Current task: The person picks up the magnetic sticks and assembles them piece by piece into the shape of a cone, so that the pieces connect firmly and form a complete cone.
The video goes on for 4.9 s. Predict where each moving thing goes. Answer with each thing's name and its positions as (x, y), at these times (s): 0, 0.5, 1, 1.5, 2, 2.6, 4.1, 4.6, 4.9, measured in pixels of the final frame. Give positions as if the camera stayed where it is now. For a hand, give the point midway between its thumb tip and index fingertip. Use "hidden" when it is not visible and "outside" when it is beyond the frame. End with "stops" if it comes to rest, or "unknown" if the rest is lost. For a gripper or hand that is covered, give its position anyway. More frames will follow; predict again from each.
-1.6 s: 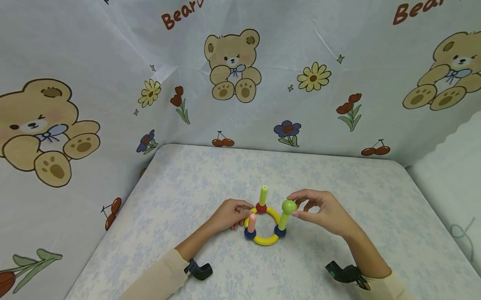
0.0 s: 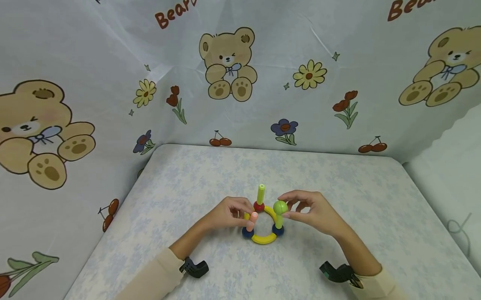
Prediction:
colorful magnetic stick and ball structure: (264, 221) (263, 221) (263, 221) (263, 220) (263, 220) (263, 220) (255, 217) stops
left hand: (256, 223) (259, 222) (260, 221) (260, 221) (260, 221) (262, 224) (249, 207) (244, 199) (243, 193)
right hand: (285, 209) (280, 209) (275, 209) (273, 210) (271, 211) (271, 211) (262, 222) (276, 214) (289, 202)

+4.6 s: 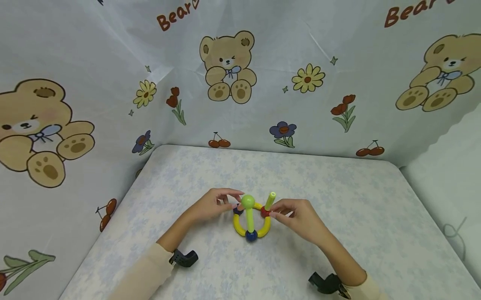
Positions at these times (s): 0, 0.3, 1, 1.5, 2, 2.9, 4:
left hand: (242, 201) (242, 194) (250, 204) stops
right hand: (273, 215) (287, 204) (273, 201) (265, 204) stops

